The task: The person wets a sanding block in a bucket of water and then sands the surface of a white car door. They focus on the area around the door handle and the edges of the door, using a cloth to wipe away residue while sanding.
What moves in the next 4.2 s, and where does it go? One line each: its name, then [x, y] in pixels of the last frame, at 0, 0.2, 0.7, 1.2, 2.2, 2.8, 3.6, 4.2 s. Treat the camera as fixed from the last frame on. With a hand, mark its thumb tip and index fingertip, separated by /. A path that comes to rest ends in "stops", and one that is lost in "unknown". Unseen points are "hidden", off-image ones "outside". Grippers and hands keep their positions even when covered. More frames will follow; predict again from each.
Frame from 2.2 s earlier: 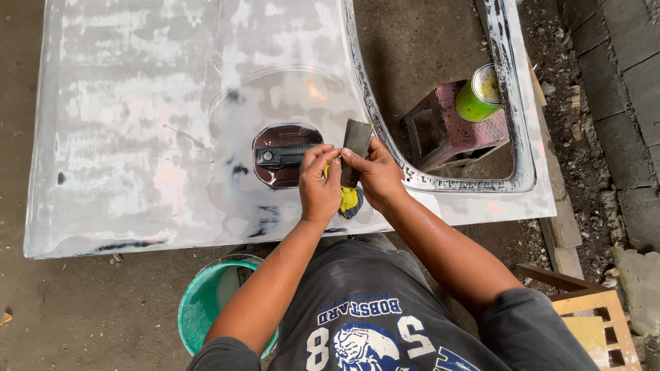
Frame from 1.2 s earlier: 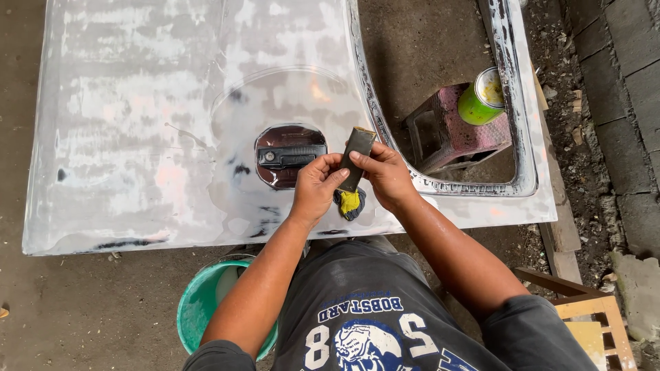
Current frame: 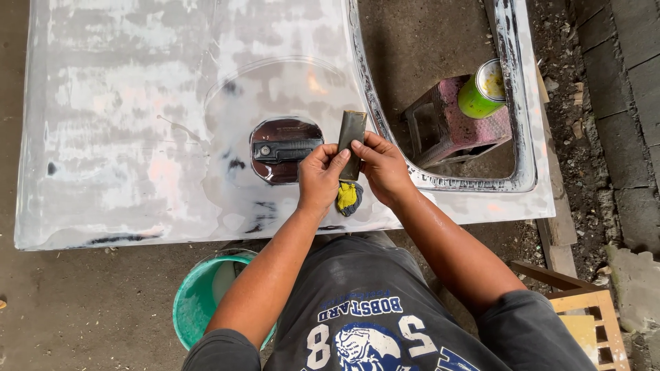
dark sandpaper-wrapped sanding block: [351, 144] [355, 142] [390, 161] [389, 160] [373, 169] [369, 135] [359, 106] [357, 117]
yellow and grey cloth: [349, 197] [349, 197] [354, 169] [334, 92] [346, 160] [336, 113] [317, 95] [316, 96]
left hand: [347, 153]/[347, 152] [347, 151]/[347, 149] [374, 194]/[357, 163] [350, 119]/[339, 97] [358, 187]/[352, 165] [350, 140]/[342, 118] [334, 120]/[322, 99] [335, 118]/[322, 99]
right hand: [357, 142]/[349, 138] [359, 144]/[354, 140] [389, 164]/[392, 155] [390, 166]/[390, 154] [375, 177]/[376, 166] [370, 144]/[370, 134] [356, 116]/[355, 105] [356, 129]/[356, 118]

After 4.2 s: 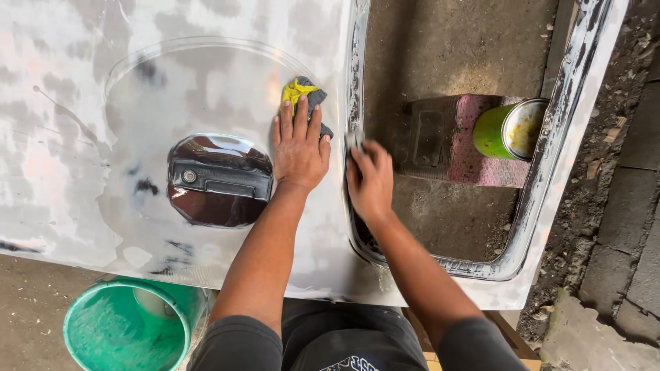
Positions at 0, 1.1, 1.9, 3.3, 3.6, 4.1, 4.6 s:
dark sandpaper-wrapped sanding block: [356, 149] [354, 129] [351, 138] [357, 93] [352, 146] [355, 160] [356, 159]
right hand: [350, 166]/[354, 152] [349, 140]/[352, 127] [348, 151]/[355, 137] [353, 108]/[359, 95] [350, 159]/[355, 148] [349, 171]/[356, 160] [351, 170]/[357, 160]

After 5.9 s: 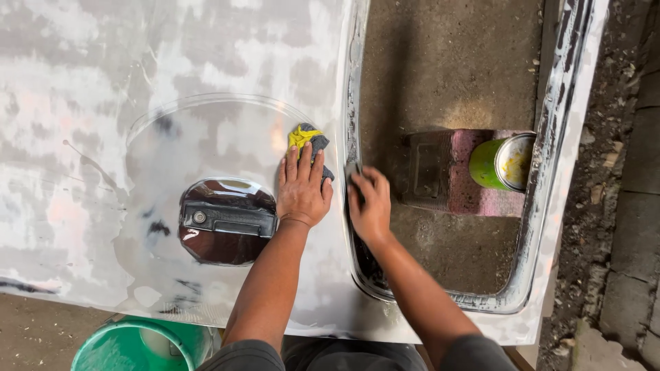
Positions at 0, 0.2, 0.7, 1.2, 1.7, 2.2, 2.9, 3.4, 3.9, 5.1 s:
dark sandpaper-wrapped sanding block: [355, 177] [354, 119] [354, 118] [354, 138] [356, 183] [363, 188] [363, 217] [363, 215] [363, 191] [354, 170]
right hand: [352, 189]/[354, 176] [350, 133]/[354, 119] [351, 126]/[357, 109] [351, 146]/[356, 131] [352, 192]/[357, 176] [358, 199]/[364, 182] [360, 228]/[364, 213] [358, 225]/[363, 209] [358, 204]/[361, 187] [361, 164]/[368, 152]

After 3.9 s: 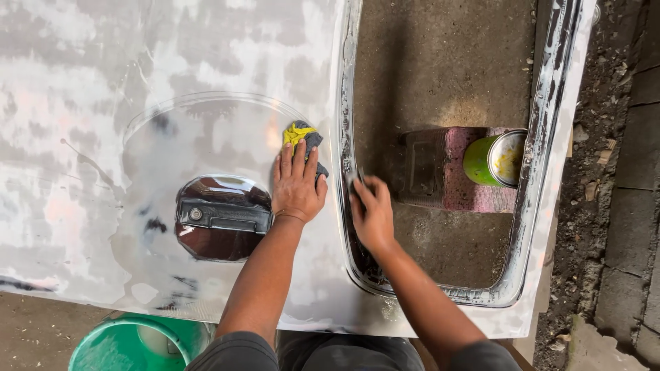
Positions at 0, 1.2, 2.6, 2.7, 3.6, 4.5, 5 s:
dark sandpaper-wrapped sanding block: [357, 185] [349, 165] [356, 150] [357, 155] [355, 150] [354, 145] [357, 140]
right hand: [353, 198]/[355, 181] [355, 158]/[362, 147] [355, 147]/[361, 144] [355, 157]/[361, 153] [352, 150]/[360, 147] [353, 148]/[363, 144] [355, 143]/[365, 139]

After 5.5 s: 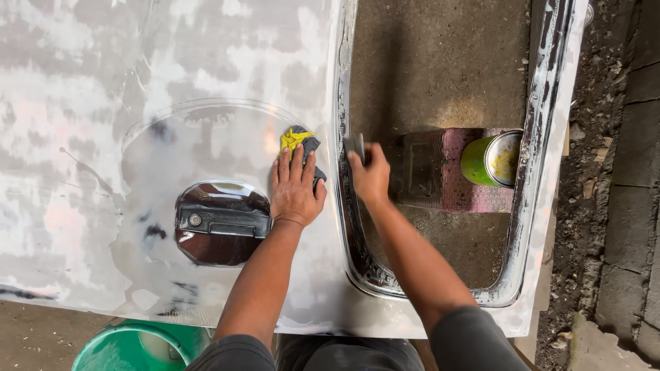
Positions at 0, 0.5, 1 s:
dark sandpaper-wrapped sanding block: [355, 153] [358, 166] [362, 203]
right hand: [352, 153]/[361, 149] [353, 166]/[362, 163] [358, 204]/[366, 201]

